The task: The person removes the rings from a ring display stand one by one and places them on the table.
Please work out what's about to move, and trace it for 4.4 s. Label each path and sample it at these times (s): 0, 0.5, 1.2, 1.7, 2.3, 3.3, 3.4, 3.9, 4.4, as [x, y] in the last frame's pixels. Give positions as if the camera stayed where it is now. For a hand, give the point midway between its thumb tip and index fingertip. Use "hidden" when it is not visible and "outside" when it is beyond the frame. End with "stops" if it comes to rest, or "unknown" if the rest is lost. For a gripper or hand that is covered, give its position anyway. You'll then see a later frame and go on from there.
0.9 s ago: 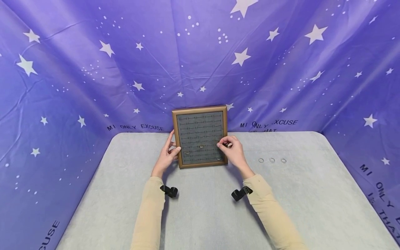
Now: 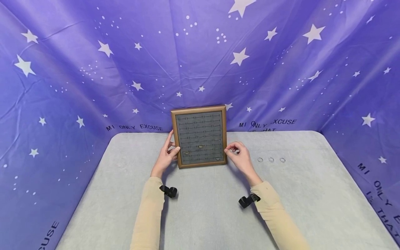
gold ring: [226, 149] [235, 151] [248, 159] [259, 163] [262, 166] stops
right hand: [229, 150] [238, 154] [252, 161] [263, 165] [267, 166] [267, 165] [268, 165] [267, 160] [257, 159]

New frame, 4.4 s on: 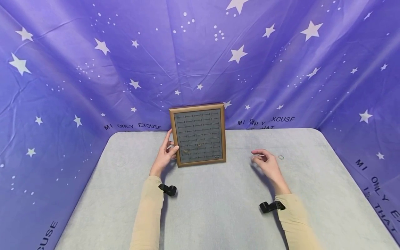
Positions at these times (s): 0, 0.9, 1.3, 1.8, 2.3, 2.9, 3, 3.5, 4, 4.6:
gold ring: [199, 144] [199, 144] [199, 144] [199, 144] [199, 144] [200, 147] [200, 148] [206, 151] [214, 154] [227, 157]
right hand: [256, 157] [228, 150] [217, 147] [207, 147] [201, 149] [203, 149] [203, 150] [209, 153] [216, 156] [231, 159]

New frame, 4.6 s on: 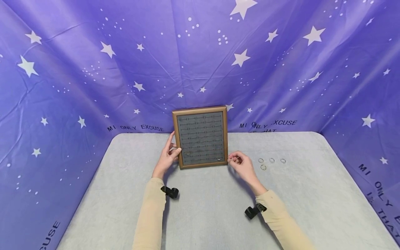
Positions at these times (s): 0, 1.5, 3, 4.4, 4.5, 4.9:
gold ring: [229, 160] [262, 165] [274, 167] hidden hidden [274, 167]
right hand: [233, 161] [266, 167] [279, 170] [265, 166] [261, 165] [244, 165]

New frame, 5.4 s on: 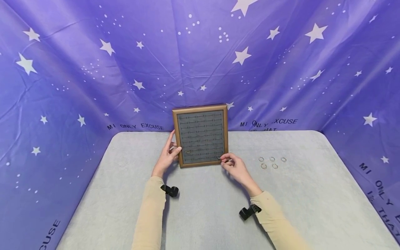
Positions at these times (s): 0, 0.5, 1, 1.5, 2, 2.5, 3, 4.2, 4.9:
gold ring: [188, 152] [188, 152] [188, 152] [188, 152] [188, 153] [189, 154] [198, 157] [226, 157] [244, 157]
right hand: [224, 162] [213, 159] [201, 155] [192, 154] [191, 157] [192, 156] [201, 158] [229, 159] [248, 160]

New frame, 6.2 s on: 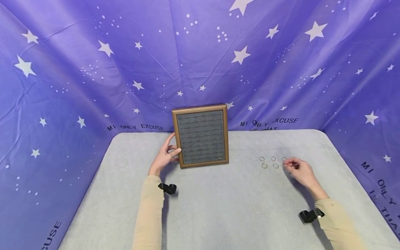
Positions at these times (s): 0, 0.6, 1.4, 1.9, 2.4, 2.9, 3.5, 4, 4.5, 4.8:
silver ring: [219, 158] [219, 158] [219, 158] [219, 158] [219, 158] [220, 159] [219, 160] [220, 161] [224, 163] [230, 164]
right hand: [289, 165] [292, 166] [267, 162] [237, 160] [224, 161] [223, 161] [223, 161] [224, 162] [227, 164] [233, 166]

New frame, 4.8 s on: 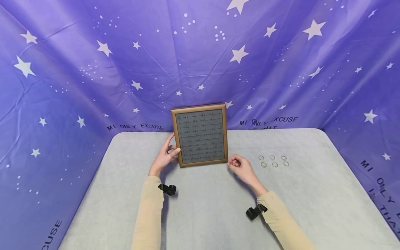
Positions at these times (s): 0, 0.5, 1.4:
silver ring: [229, 163] [240, 163] [261, 167]
right hand: [232, 165] [244, 166] [266, 168]

